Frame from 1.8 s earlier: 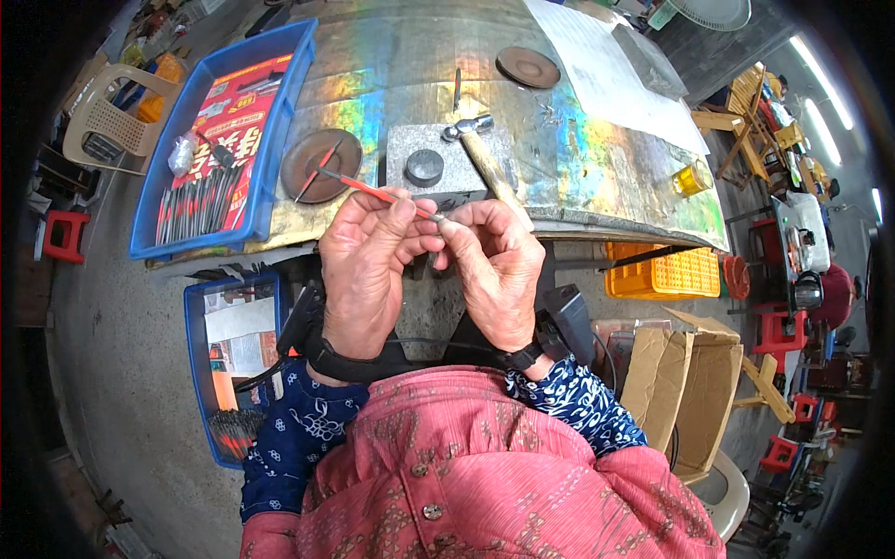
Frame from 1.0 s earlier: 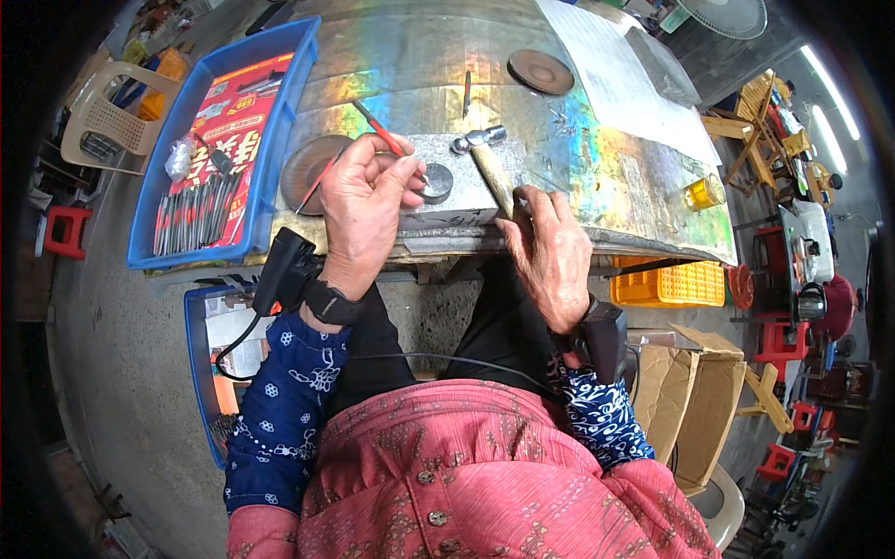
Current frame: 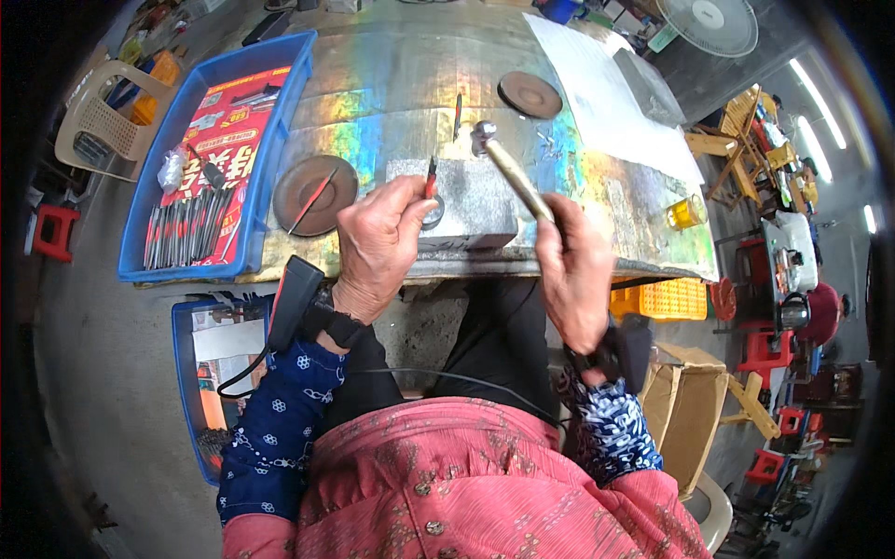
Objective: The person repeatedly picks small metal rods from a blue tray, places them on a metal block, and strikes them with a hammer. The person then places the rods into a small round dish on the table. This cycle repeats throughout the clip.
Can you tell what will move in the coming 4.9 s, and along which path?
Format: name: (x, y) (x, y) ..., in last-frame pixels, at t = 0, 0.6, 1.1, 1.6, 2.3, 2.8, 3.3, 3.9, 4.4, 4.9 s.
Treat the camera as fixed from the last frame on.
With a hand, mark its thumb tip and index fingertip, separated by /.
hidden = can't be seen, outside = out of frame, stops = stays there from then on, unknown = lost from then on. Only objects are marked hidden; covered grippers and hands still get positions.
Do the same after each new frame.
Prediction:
ball-peen hammer with wooden handle: (513, 172) (619, 129) (587, 108) (533, 165) (484, 197) (475, 199) (476, 199) (494, 207) stops
red and black metal rod: (431, 182) (440, 184) (439, 182) (435, 180) (315, 193) (308, 201) stops
left hand: (428, 200)/(426, 186) (430, 203)/(428, 188) (429, 202)/(426, 189) (430, 199)/(426, 186) (312, 214)/(306, 208) (282, 202)/(283, 202) (228, 209)/(227, 212) (215, 208)/(208, 203) (208, 203)/(204, 198) (203, 197)/(199, 189)
right hand: (539, 224)/(549, 202) (611, 251)/(633, 196) (626, 228)/(632, 176) (572, 232)/(579, 203) (514, 240)/(521, 205) (506, 245)/(515, 207) (502, 247)/(520, 211) (569, 220)/(575, 212) (563, 194)/(571, 198) (564, 184)/(569, 195)

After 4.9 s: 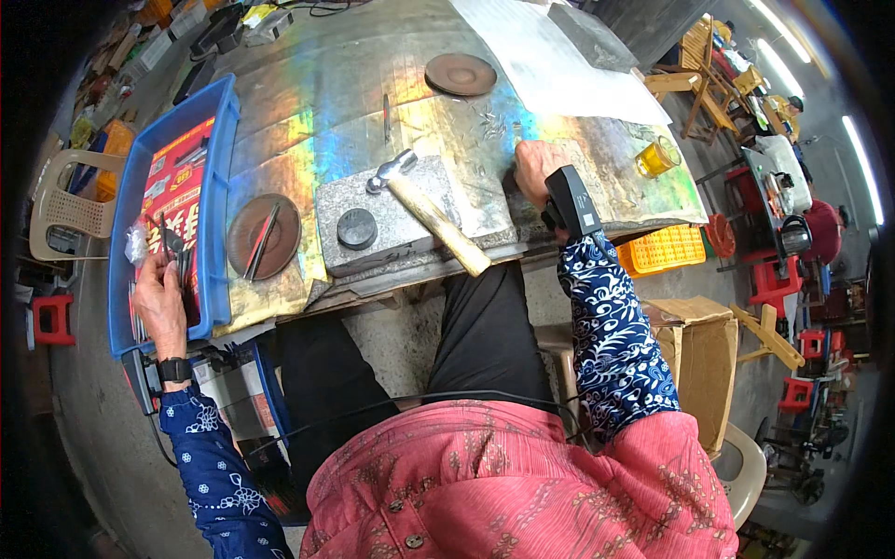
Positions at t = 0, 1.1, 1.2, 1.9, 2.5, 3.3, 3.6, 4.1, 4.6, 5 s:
ball-peen hammer with wooden handle: (427, 212) (427, 212) (427, 212) (427, 212) (427, 212) (413, 199) (412, 198) (426, 178) (399, 195) (400, 180)
red and black metal rod: (162, 246) (311, 247) (313, 247) (321, 258) (324, 254) (325, 182) (329, 185) (367, 196) (381, 195) (384, 194)
left hand: (168, 263)/(164, 256) (321, 278)/(328, 257) (325, 280)/(332, 259) (323, 291)/(334, 267) (336, 277)/(345, 259) (339, 211)/(340, 201) (342, 212)/(345, 204) (357, 219)/(355, 213) stops
right hand: (517, 158)/(525, 168) (413, 294)/(408, 281) (404, 302)/(399, 288) (397, 308)/(397, 300) (389, 294)/(399, 285) (448, 240)/(450, 202) (448, 241)/(450, 203) (466, 217)/(470, 192) (483, 251)/(474, 195) (472, 238)/(469, 186)

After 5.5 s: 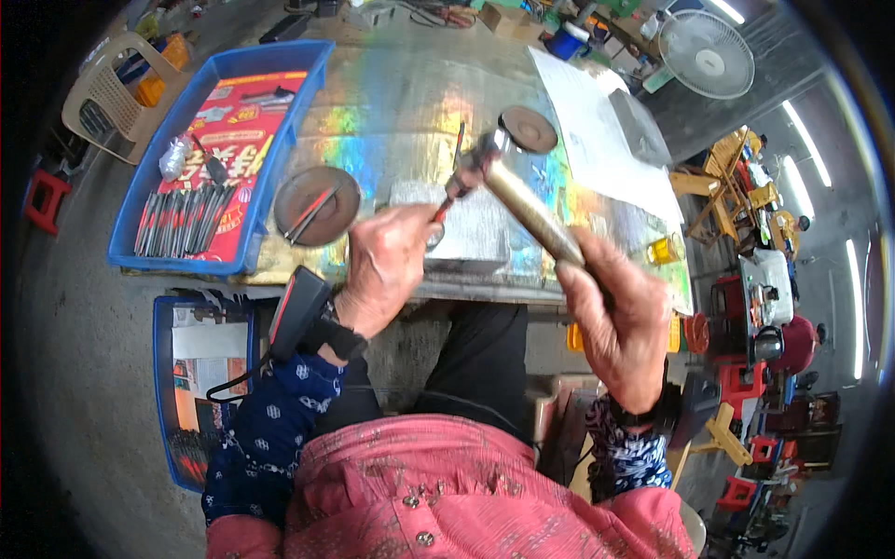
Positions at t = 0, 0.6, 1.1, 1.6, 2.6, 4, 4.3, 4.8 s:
ball-peen hammer with wooden handle: (524, 204) (515, 212) (478, 216) (478, 218) (477, 218) (482, 228) stops
red and black metal rod: (442, 211) (364, 176) (315, 205) (316, 208) stops
left hand: (430, 222)/(432, 208) (369, 208)/(366, 178) (309, 232)/(306, 222) (317, 210)/(317, 207) (219, 216)/(212, 208) (201, 198)/(199, 199) (197, 196)/(197, 192) (193, 178)/(191, 174)
right hand: (556, 275)/(563, 232) (537, 257)/(545, 231) (497, 263)/(504, 228) (493, 265)/(502, 227) (498, 271)/(504, 229) (564, 230)/(569, 235) (568, 225)/(569, 233) (561, 229)/(570, 229)

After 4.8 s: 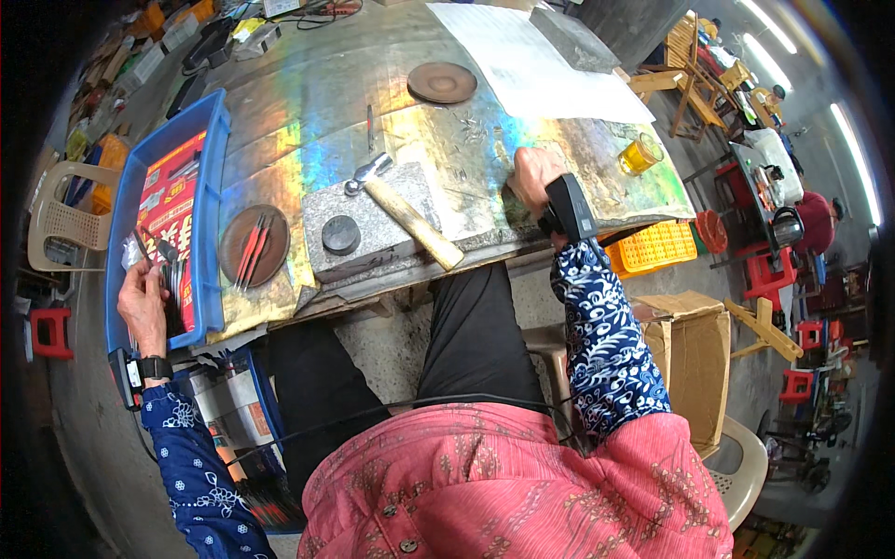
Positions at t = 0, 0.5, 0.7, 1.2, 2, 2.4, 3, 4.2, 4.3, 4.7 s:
ball-peen hammer with wooden handle: (403, 212) (403, 212) (403, 212) (403, 212) (403, 212) (403, 212) (403, 212) (395, 199) (395, 199) (404, 193)
red and black metal rod: (143, 249) (190, 245) (229, 243) (288, 247) (301, 267) (305, 267) (301, 259) (311, 198) (311, 198) (342, 210)
left hand: (153, 267)/(152, 263) (205, 260)/(211, 246) (245, 265)/(253, 246) (310, 279)/(317, 261) (311, 286)/(322, 271) (315, 286)/(324, 268) (316, 271)/(319, 257) (328, 217)/(328, 210) (328, 217)/(328, 210) (344, 224)/(336, 215)
right hand: (514, 170)/(523, 167) (517, 190)/(522, 187) (507, 193)/(505, 182) (392, 287)/(388, 282) (373, 305)/(374, 300) (372, 303)/(375, 296) (374, 289)/(382, 284) (428, 245)/(433, 212) (428, 245)/(433, 212) (439, 231)/(439, 203)

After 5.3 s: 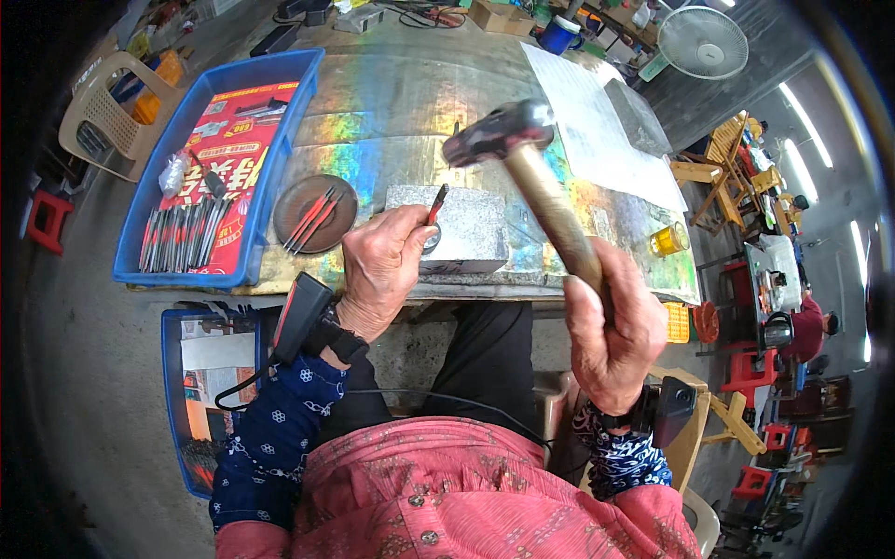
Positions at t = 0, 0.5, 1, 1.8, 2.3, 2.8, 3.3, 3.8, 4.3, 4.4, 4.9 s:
ball-peen hammer with wooden handle: (545, 198) (521, 204) (522, 207) (492, 221) (477, 224) (476, 223) (478, 223) (484, 233) stops
red and black metal rod: (435, 208) (435, 209) (434, 210) (302, 212) (307, 215) stops
left hand: (427, 226)/(425, 214) (428, 227)/(425, 212) (427, 226)/(424, 214) (303, 233)/(299, 214) (303, 224)/(305, 227) (212, 217)/(208, 217) (218, 237)/(204, 223) (213, 236)/(206, 239) (200, 216)/(195, 217) (197, 207)/(197, 209) (288, 188)/(296, 178)
right hand: (558, 279)/(578, 241) (557, 275)/(563, 234) (556, 282)/(561, 241) (520, 262)/(526, 230) (497, 270)/(507, 234) (499, 267)/(509, 233) (500, 268)/(512, 233) (516, 259)/(528, 241) (569, 227)/(575, 224) (563, 225)/(574, 223) (562, 211)/(572, 227)

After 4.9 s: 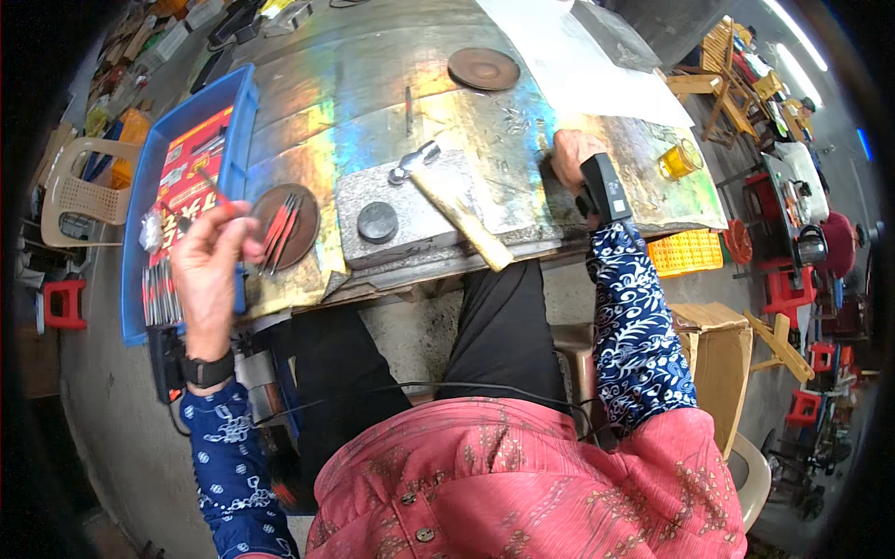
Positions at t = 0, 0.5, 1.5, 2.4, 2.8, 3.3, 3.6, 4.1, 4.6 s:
ball-peen hammer with wooden handle: (449, 204) (449, 204) (449, 204) (449, 204) (435, 196) (440, 189) (441, 188) (467, 150) (520, 107)
red and black metal rod: (224, 200) (325, 189) (333, 250) (330, 254) (305, 202) (337, 183) (341, 185) (377, 193) (384, 189)
left hand: (239, 218)/(246, 203) (344, 211)/(344, 199) (348, 260)/(355, 241) (353, 264)/(358, 246) (335, 215)/(337, 200) (364, 203)/(362, 195) (364, 203)/(364, 194) (382, 212)/(376, 200) (384, 211)/(379, 196)
right hand: (553, 150)/(567, 164) (555, 178)/(560, 172) (409, 282)/(410, 273) (409, 280)/(416, 273) (471, 232)/(476, 222) (471, 243)/(476, 200) (471, 240)/(478, 200) (510, 216)/(515, 182) (574, 264)/(579, 195)

